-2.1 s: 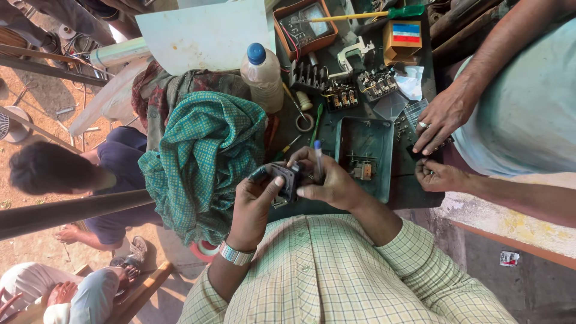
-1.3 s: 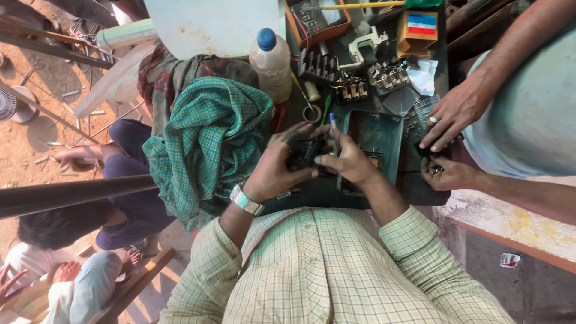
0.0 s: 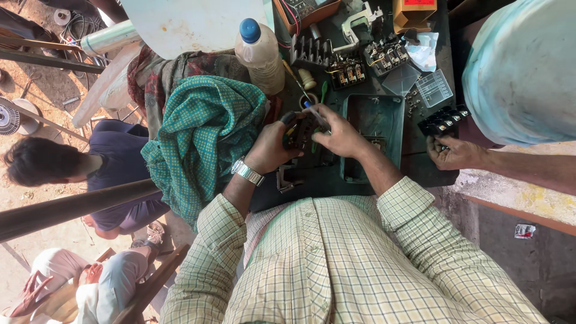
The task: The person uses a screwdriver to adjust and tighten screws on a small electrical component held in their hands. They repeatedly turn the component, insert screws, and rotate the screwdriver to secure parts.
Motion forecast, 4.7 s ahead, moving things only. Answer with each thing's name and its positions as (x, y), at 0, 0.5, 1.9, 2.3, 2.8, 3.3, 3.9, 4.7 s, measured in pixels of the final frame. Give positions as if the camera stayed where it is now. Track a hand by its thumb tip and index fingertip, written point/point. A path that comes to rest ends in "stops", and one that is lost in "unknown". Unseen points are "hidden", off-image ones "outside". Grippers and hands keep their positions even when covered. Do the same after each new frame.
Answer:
black plastic contactor housing: (300, 131) (273, 122) (294, 138) (301, 135) (305, 126) (308, 118) (307, 108) (306, 110)
blue ballpoint pen: (317, 115) (336, 101) (393, 167) (384, 172) (402, 142) (384, 154) (393, 101) (365, 96)
left hand: (303, 156)/(302, 118) (289, 146)/(276, 101) (287, 151)/(293, 123) (295, 147)/(298, 122) (297, 138)/(300, 115) (304, 131)/(307, 102) (308, 121)/(302, 90) (310, 125)/(301, 93)
right hand: (309, 136)/(303, 105) (311, 125)/(314, 120) (338, 159)/(342, 148) (337, 157)/(342, 142) (351, 138)/(356, 128) (339, 138)/(342, 126) (361, 110)/(355, 102) (355, 101)/(342, 103)

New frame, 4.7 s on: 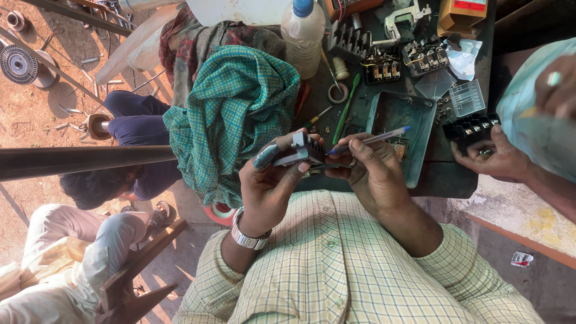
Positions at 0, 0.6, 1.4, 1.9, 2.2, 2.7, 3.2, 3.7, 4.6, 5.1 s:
black plastic contactor housing: (304, 151) (296, 151) (286, 153) (287, 154) (281, 150) (281, 138) (284, 136) (292, 135) (314, 138) (324, 137)
blue ballpoint pen: (369, 140) (359, 140) (349, 143) (352, 142) (350, 141) (356, 129) (355, 112) (353, 112) (367, 127) (352, 134)
left hand: (307, 167)/(302, 133) (298, 167)/(295, 134) (288, 170)/(283, 137) (288, 171)/(285, 138) (283, 164)/(281, 132) (278, 147)/(277, 123) (285, 141)/(284, 122) (295, 140)/(294, 120) (307, 145)/(310, 121) (327, 154)/(326, 123)
right hand: (359, 144)/(345, 144) (346, 144)/(332, 144) (338, 146)/(325, 149) (340, 146)/(326, 151) (341, 145)/(328, 149) (349, 132)/(336, 136) (334, 118)/(334, 119) (336, 121)/(337, 120) (337, 148)/(331, 145) (334, 164)/(331, 150)

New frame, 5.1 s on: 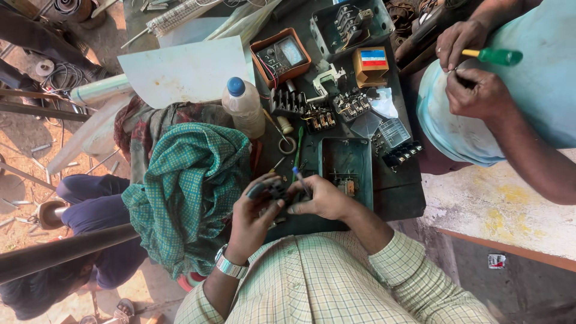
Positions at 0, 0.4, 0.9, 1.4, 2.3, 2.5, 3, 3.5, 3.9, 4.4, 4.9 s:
black plastic contactor housing: (275, 191) (271, 185) (269, 177) (263, 177) (290, 141) stops
blue ballpoint pen: (301, 182) (302, 168) (309, 168) (297, 170) (297, 167) (285, 168) (284, 157) (291, 157) stops
metal contactor frame with black terminal strip: (230, 234) (230, 234) (230, 234) (230, 234) (255, 231) (259, 223) (248, 239) (230, 242) (218, 236) (203, 221) (144, 289)
left hand: (281, 205)/(275, 178) (277, 182)/(274, 168) (271, 175)/(270, 174) (266, 176)/(268, 167) (277, 224)/(260, 227) (276, 209)/(267, 213) (252, 225)/(274, 223) (252, 265)/(251, 215) (219, 221)/(258, 210) (225, 216)/(258, 200) (231, 254)/(262, 216)
right hand: (291, 212)/(287, 200) (290, 193)/(291, 190) (290, 189)/(287, 185) (290, 187)/(287, 169) (301, 174)/(300, 165) (290, 175)/(294, 172) (292, 161)/(292, 146) (286, 182)/(282, 173) (287, 184)/(286, 177) (296, 179)/(291, 172) (300, 214)/(304, 212)

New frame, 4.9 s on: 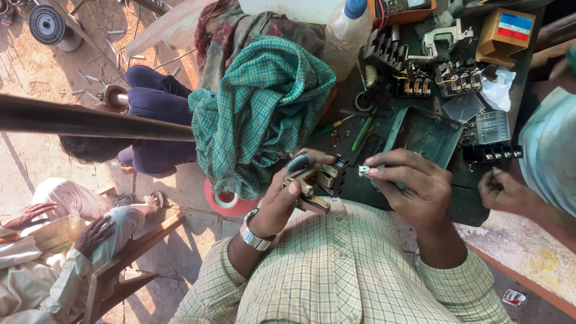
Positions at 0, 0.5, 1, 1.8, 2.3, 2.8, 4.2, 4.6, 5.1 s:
metal contactor frame with black terminal strip: (319, 183) (303, 171) (300, 172) (304, 171) (317, 176) (316, 180) (322, 164) (316, 165) (319, 155)
small metal terminal clip: (364, 170) hidden hidden hidden (334, 158) (334, 165) (339, 152) (335, 153) (332, 141)
left hand: (293, 185)/(326, 160) (280, 161)/(307, 151) (276, 163)/(302, 152) (280, 160)/(308, 150) (298, 163)/(323, 154) (305, 169)/(325, 167) (313, 143)/(327, 144) (303, 140)/(322, 143) (300, 134)/(322, 136)
right hand: (367, 173)/(374, 172) (339, 148)/(340, 141) (334, 150)/(335, 142) (352, 142)/(353, 135) (342, 163)/(341, 156) (338, 177)/(342, 158) (344, 158)/(340, 137) (342, 163)/(336, 143) (341, 146)/(348, 137)

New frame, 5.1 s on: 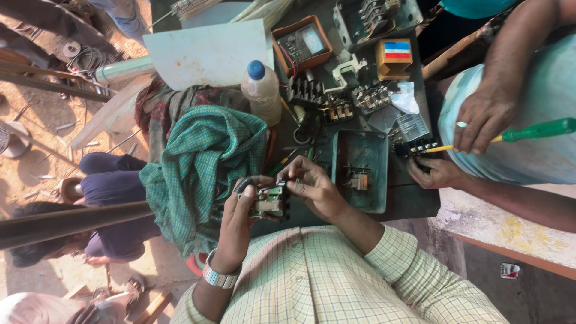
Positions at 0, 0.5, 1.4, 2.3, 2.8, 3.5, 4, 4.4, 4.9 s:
metal contactor frame with black terminal strip: (270, 201) (269, 203) (255, 210) (257, 210) (266, 212) (242, 211) (263, 228) (245, 231) (239, 237)
small metal terminal clip: (282, 183) (279, 183) (263, 189) (267, 191) (280, 189) hidden hidden hidden hidden
left hand: (248, 187)/(269, 182) (245, 190)/(266, 182) (233, 200)/(254, 191) (233, 199)/(257, 192) (240, 193)/(270, 191) (211, 190)/(252, 192) (230, 210)/(269, 205) (209, 223)/(250, 208) (206, 233)/(246, 207)
right hand: (290, 185)/(295, 175) (297, 177)/(291, 163) (299, 173)/(300, 167) (298, 178)/(298, 171) (292, 197)/(289, 193) (289, 198)/(270, 195) (288, 219)/(282, 209) (322, 153)/(312, 146) (285, 160)/(278, 155)

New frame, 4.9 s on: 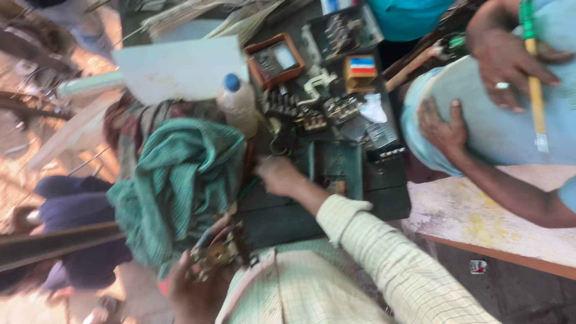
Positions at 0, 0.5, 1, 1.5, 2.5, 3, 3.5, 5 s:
metal contactor frame with black terminal strip: (219, 253) (233, 249) (228, 248) (232, 242) (299, 248) (310, 253) (296, 252) (260, 246)
screwdriver with green handle and yellow shaft: (264, 121) (263, 114) (263, 107) (262, 99) (434, 231) (430, 248) (411, 249) (403, 181)
left hand: (183, 251)/(225, 221) (195, 243)/(235, 217) (191, 242)/(234, 215) (200, 240)/(239, 215) (275, 256)/(301, 209) (292, 265)/(312, 211) (292, 262)/(303, 210) (257, 255)/(262, 209)
right hand: (262, 173)/(254, 168) (264, 122)/(262, 121) (256, 122)/(262, 117) (255, 105)/(257, 108) (384, 225)/(384, 210) (374, 237)/(380, 218) (354, 233)/(365, 218) (363, 180)/(363, 178)

